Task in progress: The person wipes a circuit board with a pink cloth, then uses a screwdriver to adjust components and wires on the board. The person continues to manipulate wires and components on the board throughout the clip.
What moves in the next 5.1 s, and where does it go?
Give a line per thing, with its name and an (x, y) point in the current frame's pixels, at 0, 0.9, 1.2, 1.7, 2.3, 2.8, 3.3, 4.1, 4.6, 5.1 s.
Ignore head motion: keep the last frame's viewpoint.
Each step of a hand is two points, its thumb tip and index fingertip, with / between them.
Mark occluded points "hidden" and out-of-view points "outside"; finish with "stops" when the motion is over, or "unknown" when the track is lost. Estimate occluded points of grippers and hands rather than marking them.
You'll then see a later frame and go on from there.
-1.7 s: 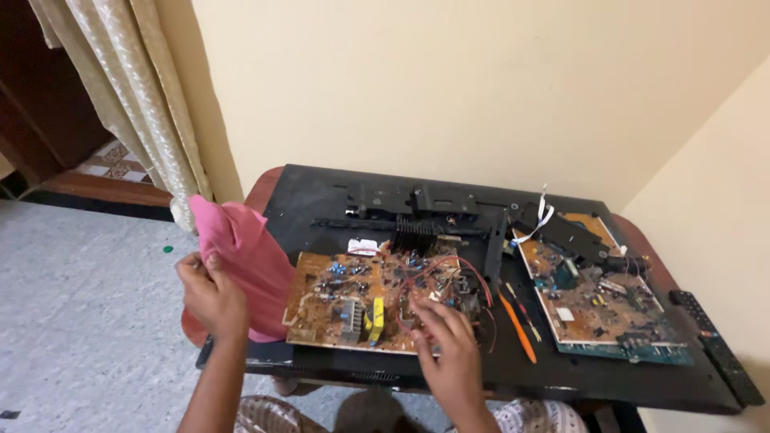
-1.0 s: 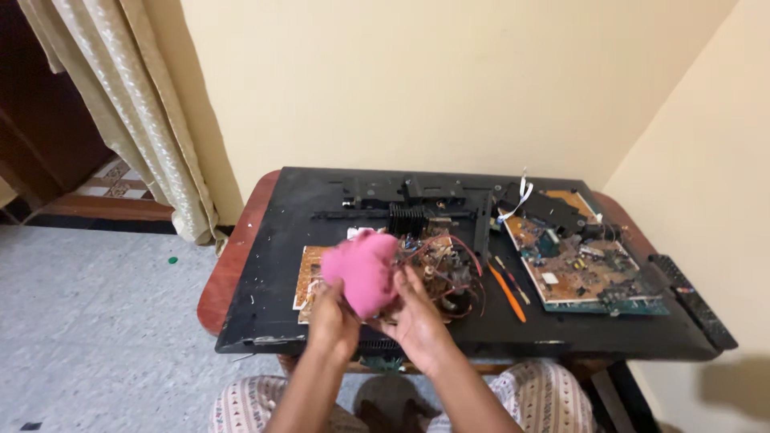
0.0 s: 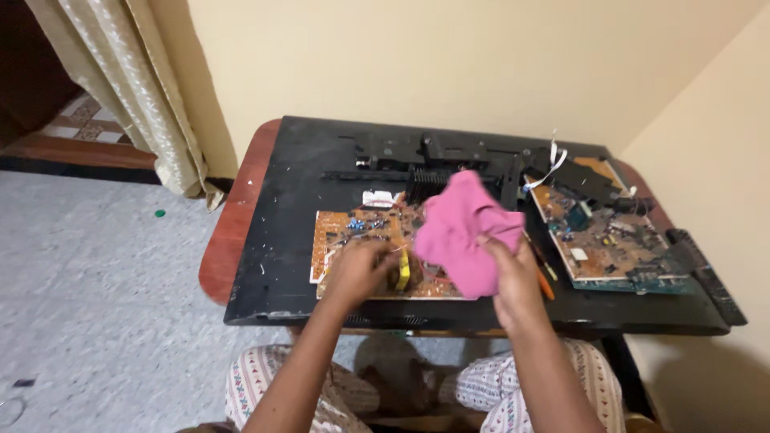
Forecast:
pink cloth: (467, 233) (391, 236) (380, 240) (384, 244) (420, 232) (426, 262) (418, 256) (392, 235) (443, 194) (615, 221)
left hand: (398, 258)/(394, 249) (349, 259)/(340, 228) (344, 259)/(337, 234) (345, 267)/(341, 241) (409, 260)/(394, 222) (397, 232)/(421, 232) (333, 260)/(314, 241) (339, 269)/(318, 246) (342, 264)/(319, 240) (448, 282)/(447, 246)
right hand: (485, 240)/(493, 218) (405, 250)/(402, 226) (398, 249)/(388, 227) (400, 252)/(391, 231) (433, 249)/(436, 222) (437, 277)/(448, 226) (425, 290)/(419, 252) (417, 228)/(395, 215) (462, 209)/(446, 184) (623, 223)/(635, 203)

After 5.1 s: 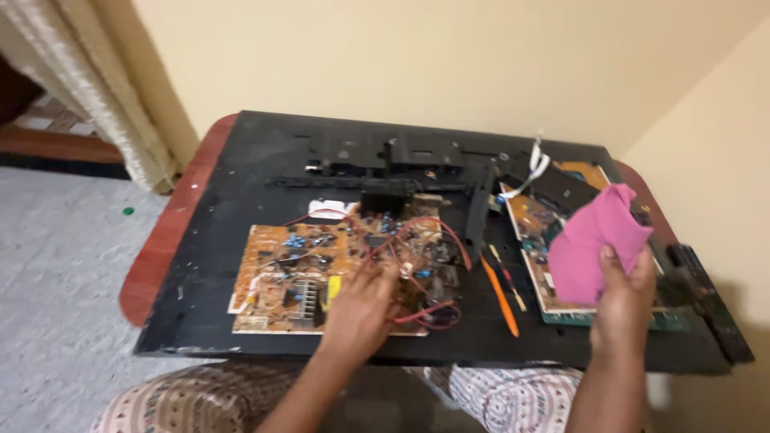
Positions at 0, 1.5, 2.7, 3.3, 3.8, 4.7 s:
pink cloth: (596, 244) (468, 265) (571, 279) (553, 277) (593, 270) (549, 273)
bunch of red wires: (415, 231) (463, 212) (487, 302) (564, 220) (503, 293) (488, 294)
left hand: (396, 304)/(395, 263) (460, 256)/(454, 228) (451, 310)/(453, 303) (488, 301)/(489, 296) (448, 312)/(443, 326) (445, 321)/(437, 320)
right hand: (604, 248)/(622, 224) (449, 279)/(453, 233) (608, 282)/(612, 233) (590, 265)/(584, 230) (647, 262)/(633, 230) (593, 260)/(576, 242)

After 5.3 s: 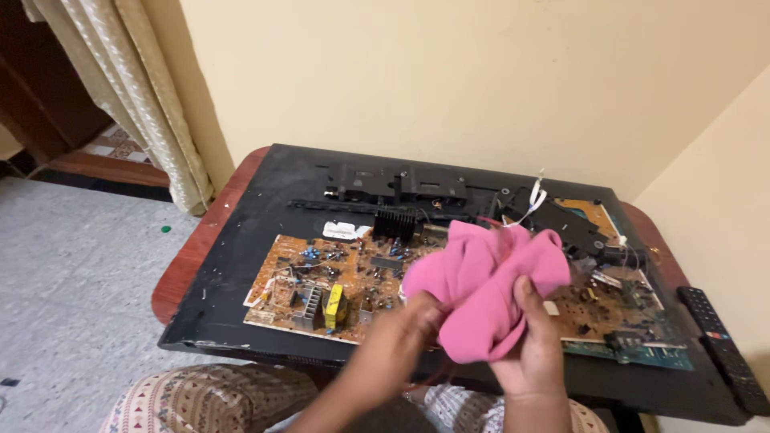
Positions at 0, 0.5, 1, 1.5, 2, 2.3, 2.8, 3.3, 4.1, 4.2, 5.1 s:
pink cloth: (487, 286) (600, 286) (623, 283) (617, 288) (448, 302) (407, 320) (459, 297) (510, 301) (603, 310) (630, 316) (403, 328)
bunch of red wires: (481, 277) (485, 266) (480, 255) (467, 243) (437, 225) (433, 233) (431, 251) (451, 278) (492, 292) (473, 307) (443, 203)
left hand: (427, 310)/(432, 320) (443, 290)/(418, 254) (433, 291)/(429, 285) (430, 240)/(437, 217) (429, 232)/(442, 215) (437, 240)/(448, 217) (407, 272)/(411, 235) (448, 335)/(464, 279) (441, 304)/(445, 320) (406, 306)/(415, 314) (418, 217)/(449, 222)
right hand: (534, 281)/(521, 257) (636, 287)/(630, 261) (654, 298)/(661, 270) (651, 296)/(659, 265) (440, 314)/(458, 257) (400, 326)/(402, 285) (452, 293)/(459, 271) (519, 297)/(536, 262) (642, 296)/(627, 282) (682, 302)/(668, 282) (392, 334)/(397, 298)

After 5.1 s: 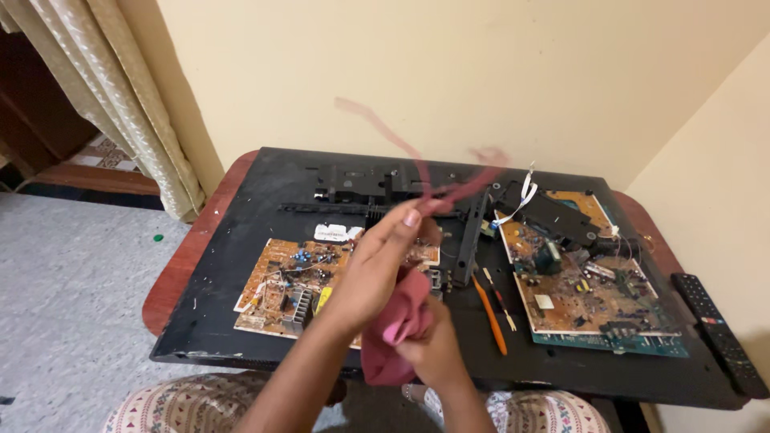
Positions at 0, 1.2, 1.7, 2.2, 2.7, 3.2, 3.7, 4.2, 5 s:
pink cloth: (395, 328) (539, 305) (615, 318) (550, 320) (607, 298) (507, 214) (437, 235) stops
bunch of red wires: (431, 200) (519, 278) (495, 302) (491, 298) (404, 275) (365, 285) (384, 306) (370, 236) (395, 235)
small red and black screwdriver: (499, 298) (499, 298) (499, 298) (499, 298) (499, 298) (499, 298) (514, 303) (558, 263) (520, 252)
left hand: (405, 215)/(437, 219) (466, 294)/(456, 237) (425, 316)/(427, 343) (483, 336)/(478, 301) (374, 282)/(382, 296) (324, 280)/(333, 311) (339, 300)/(343, 326) (336, 248)/(362, 263) (403, 145)/(417, 125)
right hand: (386, 334)/(389, 298) (588, 288)/(548, 241) (661, 275)/(631, 257) (554, 322)/(542, 270) (615, 281)/(635, 252) (517, 215)/(552, 192) (513, 296)/(517, 285) (554, 274)/(557, 260) (567, 287)/(540, 249)

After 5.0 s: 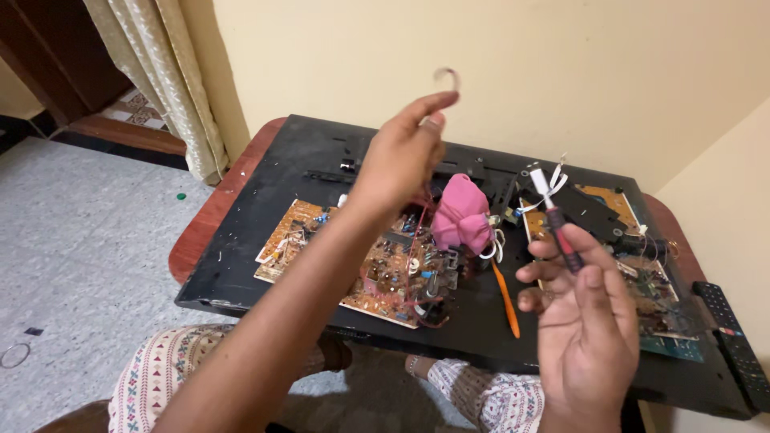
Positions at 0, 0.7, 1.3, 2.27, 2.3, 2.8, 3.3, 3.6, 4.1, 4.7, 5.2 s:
bunch of red wires: (423, 207) (396, 206) (397, 232) (390, 260) (391, 261) (388, 245) (390, 246) (391, 245) (388, 242) (388, 253) (387, 250)
small red and black screwdriver: (558, 229) (499, 255) (443, 277) (468, 288) (468, 287) (451, 280) (427, 305) (420, 301) (404, 285) (423, 268) (409, 287)
left hand: (443, 116)/(459, 97) (432, 209)/(461, 209) (424, 269)/(423, 265) (363, 273)/(374, 275) (359, 278)/(366, 278) (393, 291)/(401, 285) (392, 291)/(388, 278) (394, 286)/(392, 277) (381, 268)/(375, 265) (377, 263)/(373, 256) (379, 266)/(370, 267)
right hand: (598, 271)/(572, 233) (518, 248)/(510, 230) (440, 286)/(438, 272) (462, 303)/(458, 299) (463, 302)/(459, 299) (450, 290)/(439, 259) (439, 316)/(413, 283) (440, 316)/(416, 284) (414, 306)/(399, 272) (422, 275)/(413, 251) (416, 294)/(402, 272)

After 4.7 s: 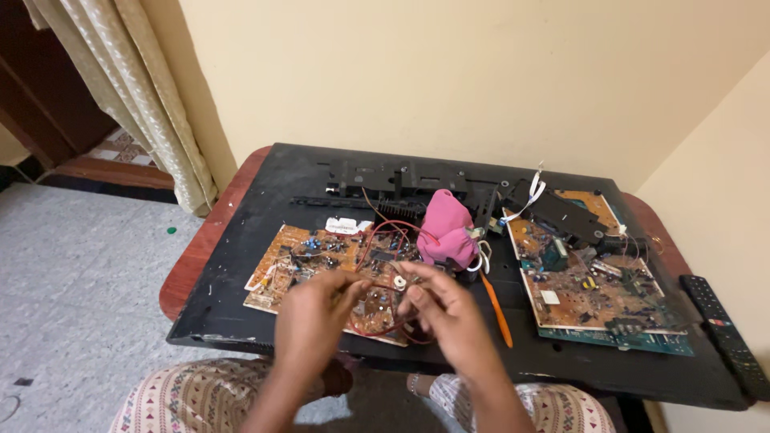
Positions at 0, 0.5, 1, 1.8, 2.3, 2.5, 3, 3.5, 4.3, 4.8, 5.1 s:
bunch of red wires: (377, 274) (375, 271) (373, 271) (374, 271) (373, 272) (372, 272) (373, 273) (370, 274) (358, 278) (357, 282) (362, 284)
small red and black screwdriver: (410, 286) (397, 306) (387, 307) (393, 305) (384, 314) (387, 313) (388, 322) (373, 316) (362, 309) (360, 314) (367, 314)
left hand: (366, 285)/(361, 278) (368, 288)/(359, 289) (366, 295)/(356, 299) (359, 290)/(352, 286) (360, 295)/(360, 288) (361, 295)/(354, 298) (361, 300)/(353, 300) (345, 306)/(355, 286) (332, 304)/(331, 298) (339, 299)/(349, 322) (347, 304)/(371, 307)
right hand: (410, 293)/(401, 270) (406, 313)/(390, 292) (397, 323)/(383, 296) (406, 321)/(395, 310) (384, 329)/(384, 327) (385, 327)/(384, 323) (384, 331)/(386, 328) (379, 329)/(375, 319) (370, 326)/(361, 311) (366, 318)/(358, 316) (371, 317)/(368, 324)

